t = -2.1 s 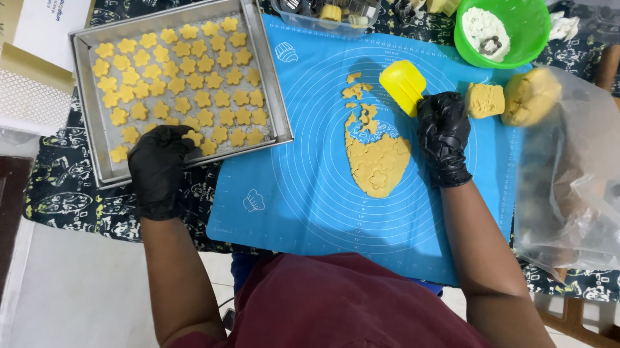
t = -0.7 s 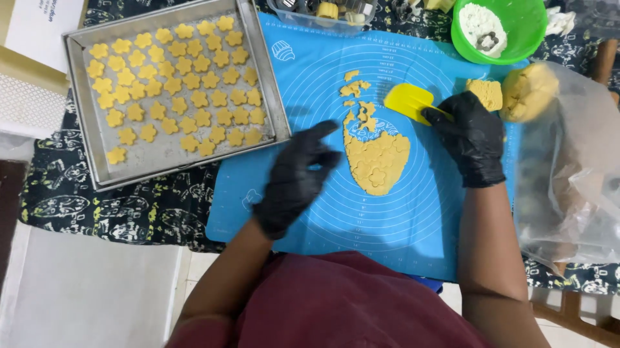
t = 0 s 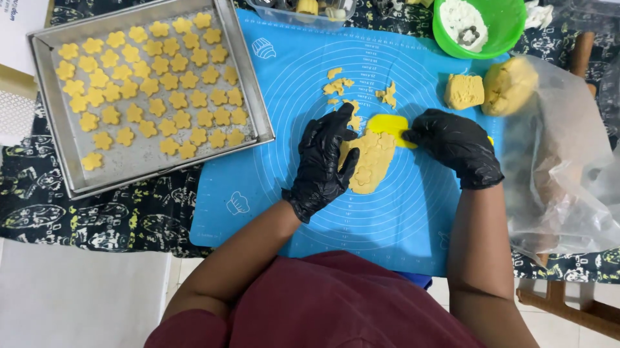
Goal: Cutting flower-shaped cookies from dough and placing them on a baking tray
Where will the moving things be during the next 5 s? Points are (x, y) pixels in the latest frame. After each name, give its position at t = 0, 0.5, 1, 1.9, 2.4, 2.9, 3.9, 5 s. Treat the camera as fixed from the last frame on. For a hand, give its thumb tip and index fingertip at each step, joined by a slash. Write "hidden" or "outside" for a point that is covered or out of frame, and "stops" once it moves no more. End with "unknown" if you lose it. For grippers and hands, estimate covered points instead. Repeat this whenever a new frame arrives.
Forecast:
yellow plastic spatula: (397, 130) (399, 134) (400, 125) (383, 109) (379, 106) (380, 106) (387, 92) (398, 87)
flower-shaped cookie: hidden (373, 138) (375, 126) (308, 116) (129, 142) (146, 150) (145, 143) (145, 143)
flower-shaped cookie: hidden (387, 139) (388, 127) (374, 113) (373, 107) (374, 107) (377, 90) (366, 106)
left hand: (356, 149)/(353, 116) (371, 146)/(356, 111) (370, 127)/(359, 90) (312, 124)/(303, 96) (130, 144)/(119, 136) (145, 151)/(134, 145) (302, 123)/(305, 108) (329, 110)/(346, 94)
right hand: (409, 133)/(416, 133) (416, 139)/(414, 130) (412, 132)/(422, 114) (396, 112)/(405, 114) (391, 105)/(403, 114) (393, 105)/(403, 110) (398, 103)/(404, 101) (410, 102)/(420, 91)

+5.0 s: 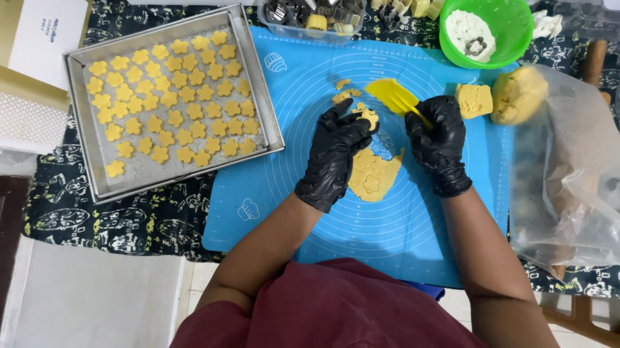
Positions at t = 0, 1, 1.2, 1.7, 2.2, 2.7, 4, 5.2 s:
yellow plastic spatula: (399, 100) (392, 106) (389, 106) (384, 111) (392, 99) (384, 104) (397, 133) (376, 144)
flower-shaped cookie: (368, 118) (365, 122) (364, 125) (362, 125) (321, 133) (170, 165) stops
left hand: (332, 122)/(349, 107) (335, 127)/(347, 109) (333, 126)/(347, 107) (337, 121)/(353, 102) (320, 141)/(308, 102) (169, 166)/(152, 133) (334, 188)/(312, 140) (340, 182)/(316, 136)
right hand: (411, 114)/(421, 103) (404, 119)/(411, 113) (402, 119)/(409, 110) (399, 119)/(404, 112) (407, 112)/(414, 102) (402, 118)/(406, 106) (412, 135)/(421, 129) (396, 148)/(397, 140)

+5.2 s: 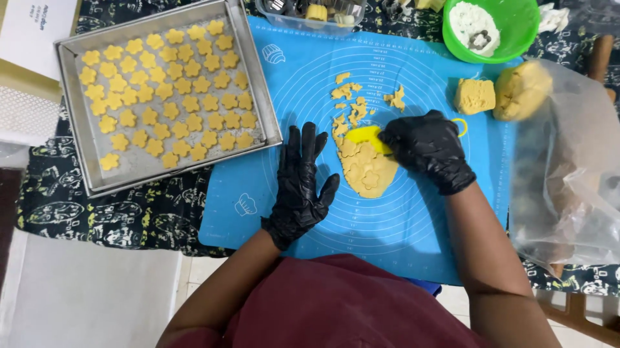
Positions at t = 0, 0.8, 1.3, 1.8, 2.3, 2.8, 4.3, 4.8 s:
yellow plastic spatula: (374, 139) (378, 127) (391, 104) (388, 107) (388, 110) (387, 131) (391, 105) (400, 99)
flower-shaped cookie: (347, 148) (340, 130) (127, 151) (146, 168) (150, 165) stops
flower-shaped cookie: hidden (365, 152) (365, 152) (365, 152) (365, 152) (365, 152) (368, 132) (372, 131)
left hand: (338, 178)/(313, 131) (347, 134)/(320, 97) (135, 156)/(117, 146) (130, 167)/(121, 147) (136, 166)/(114, 145) (347, 164)/(329, 118) (374, 136)/(355, 98) (369, 139)/(354, 113)
right hand: (394, 144)/(396, 135) (403, 132)/(401, 119) (408, 105)/(412, 112) (405, 108)/(408, 116) (403, 110)/(409, 114) (394, 138)/(409, 127) (360, 136)/(380, 108) (380, 130)/(385, 120)

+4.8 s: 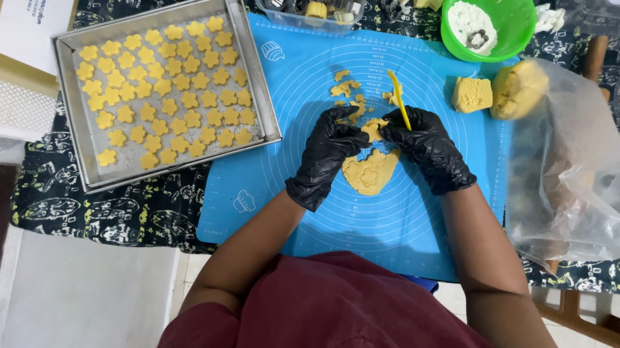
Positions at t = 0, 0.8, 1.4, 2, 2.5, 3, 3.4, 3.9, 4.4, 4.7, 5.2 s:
yellow plastic spatula: (399, 99) (408, 103) (409, 104) (412, 98) (402, 135) (402, 156) (397, 144) (384, 126) (382, 120) (381, 116) (380, 111)
flower-shaped cookie: (371, 130) (164, 128) (131, 153) stops
flower-shaped cookie: hidden hidden hidden hidden hidden (378, 162) (374, 149) (359, 117) (356, 118) (343, 116) (123, 141)
left hand: (368, 137)/(354, 112) (159, 138)/(146, 117) (126, 158)/(120, 150) (83, 156)/(89, 142) (302, 151)/(301, 138) (363, 164)/(360, 132) (376, 150)/(368, 113) (362, 128)/(356, 101) (360, 125)/(353, 106) (354, 120)/(343, 110) (116, 150)/(117, 131)
right hand: (379, 128)/(385, 119) (403, 120)/(421, 101) (410, 119)/(421, 102) (421, 113)/(431, 99) (414, 144)/(425, 129) (414, 162)/(415, 151) (411, 153)/(415, 136) (405, 145)/(398, 131) (395, 144)/(394, 126) (398, 138)/(399, 120) (397, 127)/(399, 115)

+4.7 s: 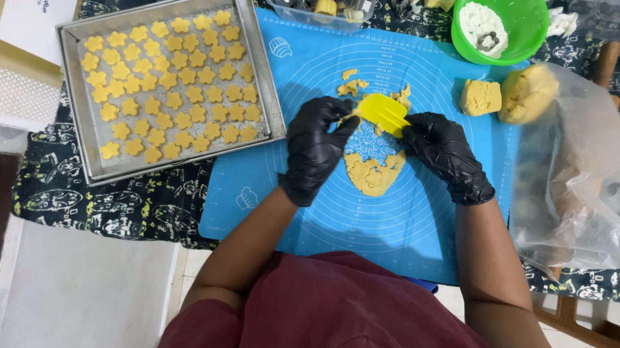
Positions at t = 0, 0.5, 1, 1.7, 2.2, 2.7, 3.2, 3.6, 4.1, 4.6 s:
yellow plastic spatula: (387, 116) (387, 111) (388, 111) (389, 113) (388, 113) (389, 113) (390, 113) (409, 128) (415, 142) (411, 176)
flower-shaped cookie: (351, 115) (127, 133) (123, 161) (129, 164) stops
flower-shaped cookie: (109, 150) (109, 150) (109, 150) (109, 150) (111, 151) (109, 140) (110, 134) stops
left hand: (361, 120)/(351, 109) (120, 142)/(121, 123) (106, 159)/(105, 154) (76, 150)/(73, 145) (110, 160)/(100, 138) (107, 151)/(96, 131) (120, 150)/(101, 128) (171, 120)/(154, 96) (379, 201)/(358, 139) (379, 196)/(356, 144)
right hand: (404, 139)/(405, 121) (403, 128)/(405, 115) (400, 126)/(403, 117) (406, 125)/(405, 118) (406, 126)/(402, 120) (407, 127)/(406, 117) (407, 127)/(405, 122) (420, 137)/(429, 126) (429, 151)/(442, 140) (422, 182)/(433, 179)

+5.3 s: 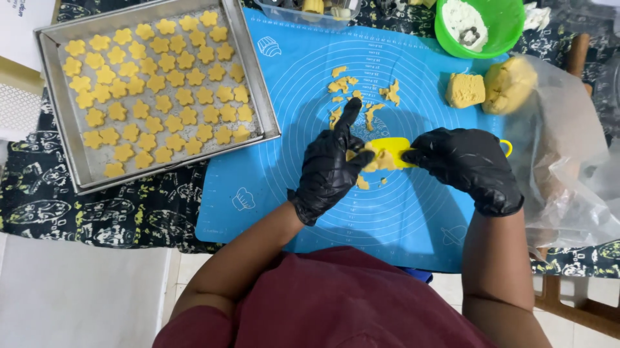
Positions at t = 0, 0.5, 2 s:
yellow plastic spatula: (395, 153) (387, 123) (386, 122)
flower-shaped cookie: (369, 157) (275, 133) (96, 161)
left hand: (373, 152)/(355, 105) (231, 123)/(237, 106) (54, 151)/(58, 145)
right hand: (414, 163)/(416, 150) (400, 135)/(406, 124) (400, 133)/(405, 128)

